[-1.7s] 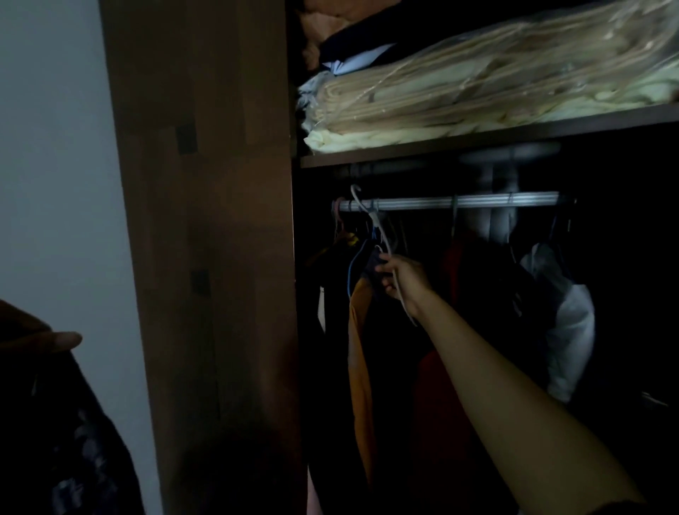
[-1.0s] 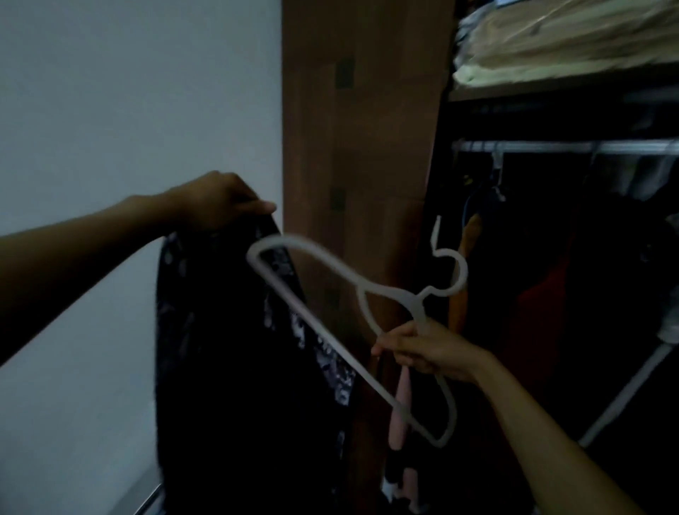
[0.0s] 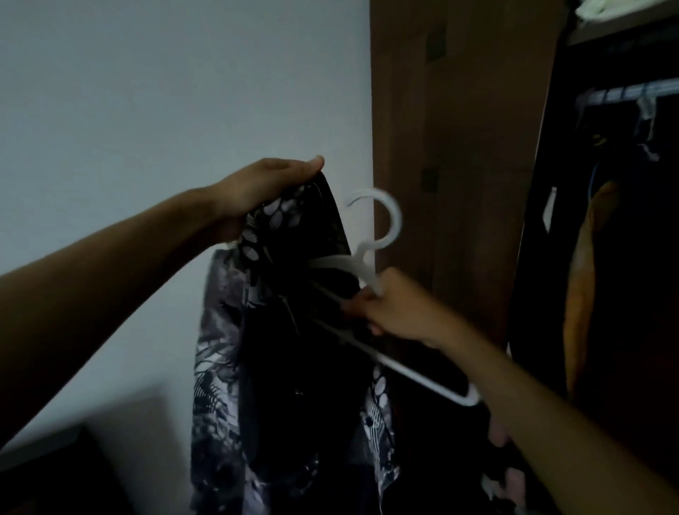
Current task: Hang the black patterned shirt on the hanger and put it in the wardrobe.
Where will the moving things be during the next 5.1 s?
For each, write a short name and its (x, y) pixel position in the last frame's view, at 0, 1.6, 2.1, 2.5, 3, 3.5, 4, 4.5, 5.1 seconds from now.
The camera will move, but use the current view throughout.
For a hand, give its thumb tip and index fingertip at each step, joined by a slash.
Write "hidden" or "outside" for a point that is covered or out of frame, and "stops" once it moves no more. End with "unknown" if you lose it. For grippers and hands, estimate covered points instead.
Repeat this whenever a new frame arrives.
white plastic hanger: (355, 297) hidden (282, 211) (299, 191) (318, 185) (349, 205) (349, 201) (344, 206) (347, 227)
black patterned shirt: (292, 366) (226, 372) (282, 357) (314, 332) (314, 340) (341, 353) (328, 356) (332, 362) (322, 372)
right hand: (345, 308)/(362, 327) (349, 256)/(382, 264) (278, 230)/(294, 221) (296, 277)/(292, 268) (288, 253)/(304, 250) (256, 298)/(272, 299) (330, 264)/(342, 261) (321, 280)/(326, 276) (334, 306)/(346, 286)

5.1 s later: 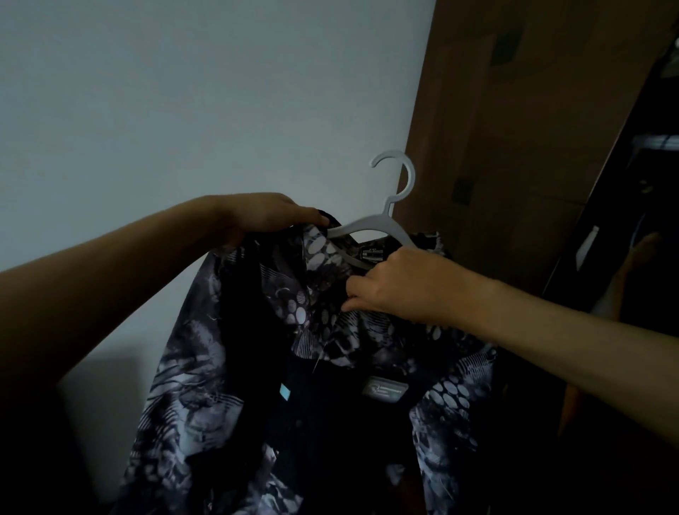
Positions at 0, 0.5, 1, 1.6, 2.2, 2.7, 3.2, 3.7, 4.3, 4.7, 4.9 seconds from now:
white plastic hanger: (378, 225) (390, 238) (396, 238) (394, 243) (397, 244) (410, 254) (417, 253) (445, 265) (493, 305) outside outside
black patterned shirt: (324, 377) (343, 386) (339, 381) (345, 386) (346, 385) (355, 378) (368, 391) (399, 411) (420, 380) (573, 408) (678, 463)
left hand: (328, 222)/(318, 242) (344, 237)/(334, 260) (352, 233)/(339, 253) (355, 236)/(338, 258) (359, 239)/(343, 260) (357, 225)/(340, 248) (386, 257)/(375, 246) (391, 270)/(384, 288) (434, 269)/(424, 286) (587, 248)/(561, 252) (662, 251)/(621, 261)
right hand: (350, 309)/(367, 290) (368, 327)/(366, 317) (376, 334)/(381, 322) (381, 319)/(375, 304) (377, 306)/(378, 298) (427, 212)/(434, 223) (435, 175)/(433, 212) (455, 177)/(458, 219) (517, 385)/(485, 369) outside/(662, 327) outside

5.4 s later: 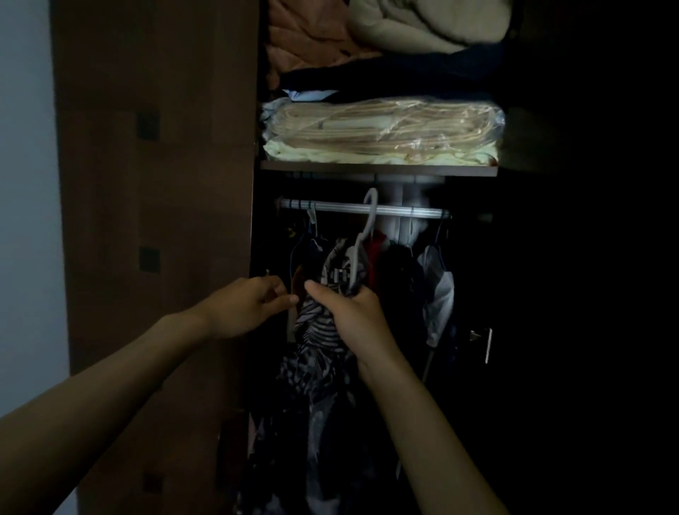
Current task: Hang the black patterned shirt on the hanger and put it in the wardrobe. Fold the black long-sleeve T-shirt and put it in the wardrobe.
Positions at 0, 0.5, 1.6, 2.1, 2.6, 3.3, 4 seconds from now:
white plastic hanger: (359, 253) (339, 228) hidden hidden hidden hidden hidden
black patterned shirt: (324, 393) (320, 317) hidden hidden hidden hidden hidden
left hand: (295, 298)/(283, 307) (248, 268)/(233, 287) unknown
right hand: (310, 284)/(315, 284) (316, 242)/(329, 240) outside unknown

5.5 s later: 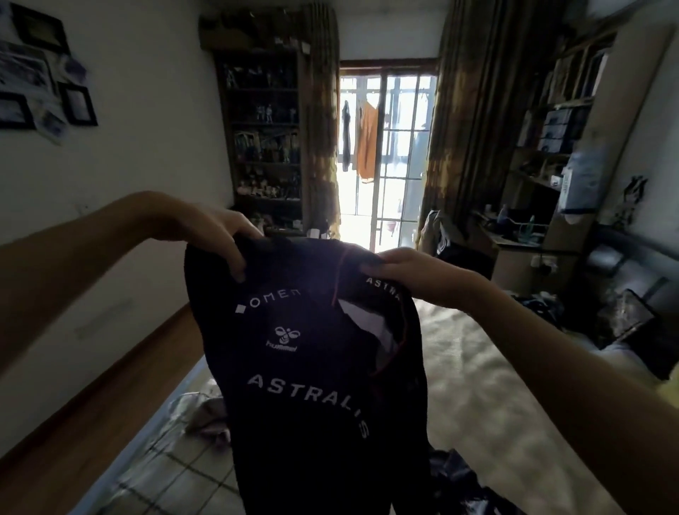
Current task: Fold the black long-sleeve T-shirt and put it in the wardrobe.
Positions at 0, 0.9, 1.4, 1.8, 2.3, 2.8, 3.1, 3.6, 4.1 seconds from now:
black Astralis T-shirt: (313, 382) (371, 365) (434, 372) (412, 415) outside outside outside outside outside
left hand: (244, 283)/(270, 274) (349, 230)/(343, 250) (353, 238)/(360, 246) (371, 309)/(366, 322) (341, 471)/(350, 466) (369, 445)/(371, 446) (368, 427)/(363, 435) (427, 503)/(434, 492) (432, 509)/(441, 483)
right hand: (363, 267)/(354, 276) (466, 259)/(463, 265) (485, 239)/(495, 251) (520, 376)/(505, 360) outside/(476, 501) (446, 456)/(445, 459) (436, 438)/(440, 448) (471, 496)/(479, 507) (524, 513)/outside

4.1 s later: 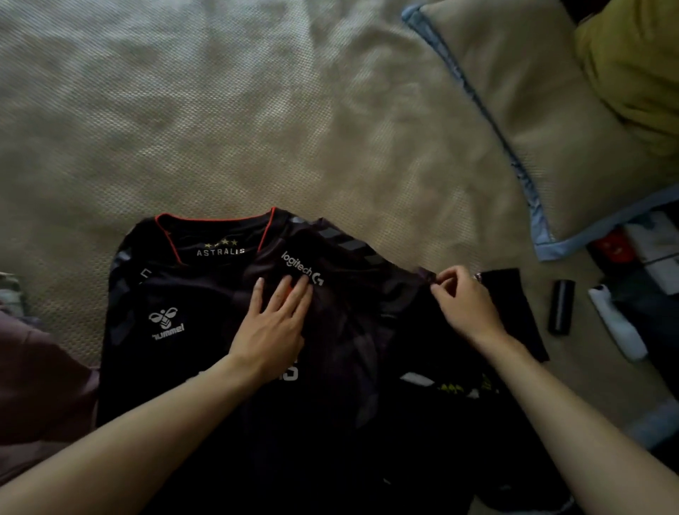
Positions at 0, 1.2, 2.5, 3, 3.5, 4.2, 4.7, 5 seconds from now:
black Astralis T-shirt: (255, 382) (273, 369) (231, 396) (236, 394) (223, 402) (235, 387) (235, 383) (278, 358)
black jersey with white and yellow markings: (467, 398) (455, 303) (481, 304) (437, 294) stops
left hand: (297, 335)/(306, 287) (374, 341)/(377, 343) (324, 409)/(346, 371) (134, 341)/(129, 336) (105, 332)/(88, 329) (303, 375)/(317, 327) (359, 357)/(355, 300) (397, 329)/(393, 282)
right hand: (432, 285)/(438, 284) (362, 274)/(374, 246) (439, 278)/(460, 263) (327, 310)/(352, 271) (186, 276)/(210, 222) (382, 338)/(397, 317) (485, 317)/(509, 312) (421, 293)/(430, 280)

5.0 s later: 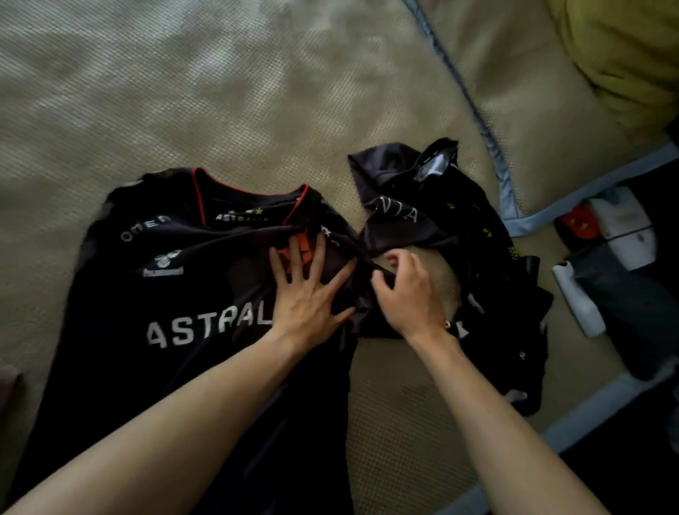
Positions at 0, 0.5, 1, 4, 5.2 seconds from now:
black Astralis T-shirt: (217, 345) (229, 343) (218, 308) (238, 289) (274, 287)
left hand: (353, 309)/(350, 259) (165, 182)/(158, 175) (81, 193)/(78, 192) (285, 147)/(287, 164) (244, 130)/(223, 124)
right hand: (378, 270)/(388, 257) (300, 197)/(310, 197) (242, 148)/(254, 124) (267, 197)/(255, 192) (429, 219)/(423, 221)

